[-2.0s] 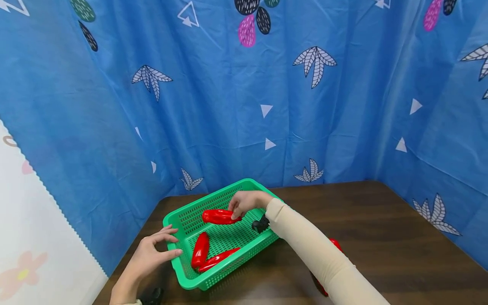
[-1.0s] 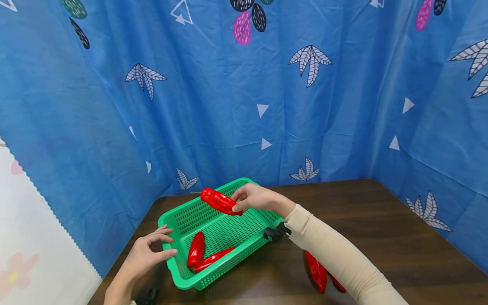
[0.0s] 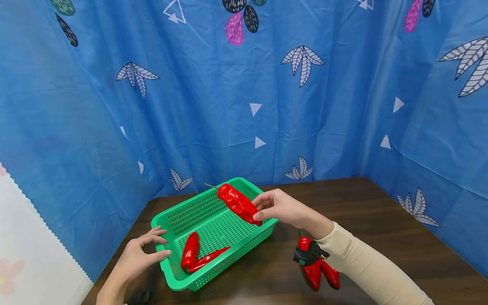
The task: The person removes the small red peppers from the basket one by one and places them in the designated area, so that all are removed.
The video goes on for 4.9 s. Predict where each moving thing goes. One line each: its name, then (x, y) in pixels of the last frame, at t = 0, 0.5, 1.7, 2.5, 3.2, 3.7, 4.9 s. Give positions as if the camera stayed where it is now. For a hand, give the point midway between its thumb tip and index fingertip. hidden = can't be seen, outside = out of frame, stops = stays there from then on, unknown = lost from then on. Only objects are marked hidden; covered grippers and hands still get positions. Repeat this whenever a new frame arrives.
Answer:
red pepper: (239, 204) (259, 212) (322, 225) (337, 242) (336, 247) (334, 245) (337, 257)
right hand: (251, 214) (271, 224) (341, 247) (355, 269) (350, 274) (347, 275) (347, 277)

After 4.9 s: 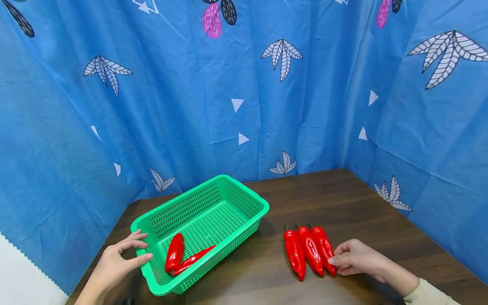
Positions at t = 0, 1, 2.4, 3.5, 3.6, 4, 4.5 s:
right hand: (332, 266) (326, 240) (221, 214) (207, 229) (205, 231) (203, 236) (207, 244)

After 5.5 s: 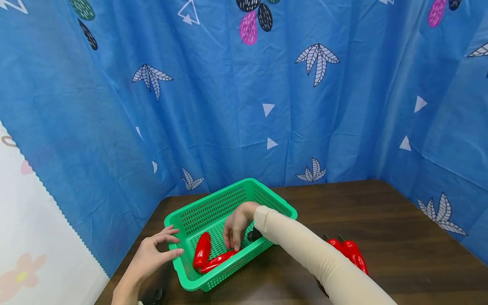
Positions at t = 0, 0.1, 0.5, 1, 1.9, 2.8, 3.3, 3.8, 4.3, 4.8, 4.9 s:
red pepper: (218, 261) (218, 261) (218, 261) (219, 261) (221, 260) (223, 257) (224, 255) (220, 247) (218, 236) (224, 227) (225, 228)
right hand: (231, 253) (232, 254) (234, 255) (234, 257) (233, 256) (234, 252) (234, 249) (230, 242) (230, 233) (237, 225) (237, 224)

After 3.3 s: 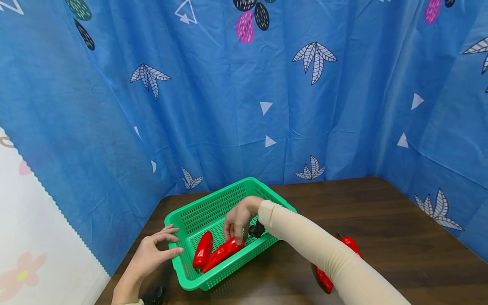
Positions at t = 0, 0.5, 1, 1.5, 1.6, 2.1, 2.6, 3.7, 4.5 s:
red pepper: (223, 252) (218, 245) (217, 235) (223, 225) (223, 226) (229, 225) (235, 222) (249, 215) (268, 214)
right hand: (232, 247) (228, 240) (229, 231) (236, 223) (236, 222) (238, 220) (247, 216) (265, 209) (282, 205)

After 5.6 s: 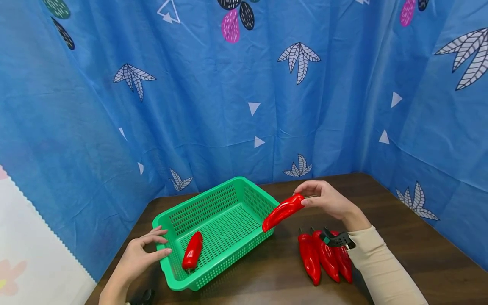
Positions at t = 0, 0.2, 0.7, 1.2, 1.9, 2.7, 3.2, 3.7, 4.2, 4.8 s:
red pepper: (283, 211) (287, 210) (293, 212) (304, 214) (321, 211) (338, 209) (346, 211) (347, 223) (349, 232) (352, 240)
right hand: (299, 199) (302, 197) (306, 197) (314, 197) (325, 191) (342, 188) (349, 191) (345, 203) (342, 213) (343, 222)

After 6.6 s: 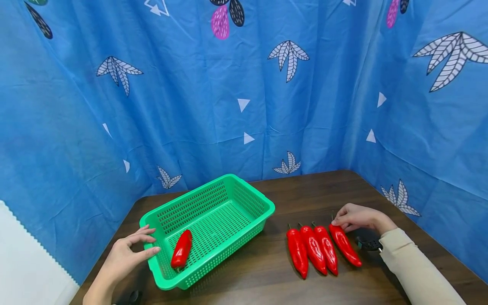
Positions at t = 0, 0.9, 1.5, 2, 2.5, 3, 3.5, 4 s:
right hand: (335, 228) (337, 222) (284, 197) (237, 202) (212, 207) (196, 219) (183, 232) (183, 241)

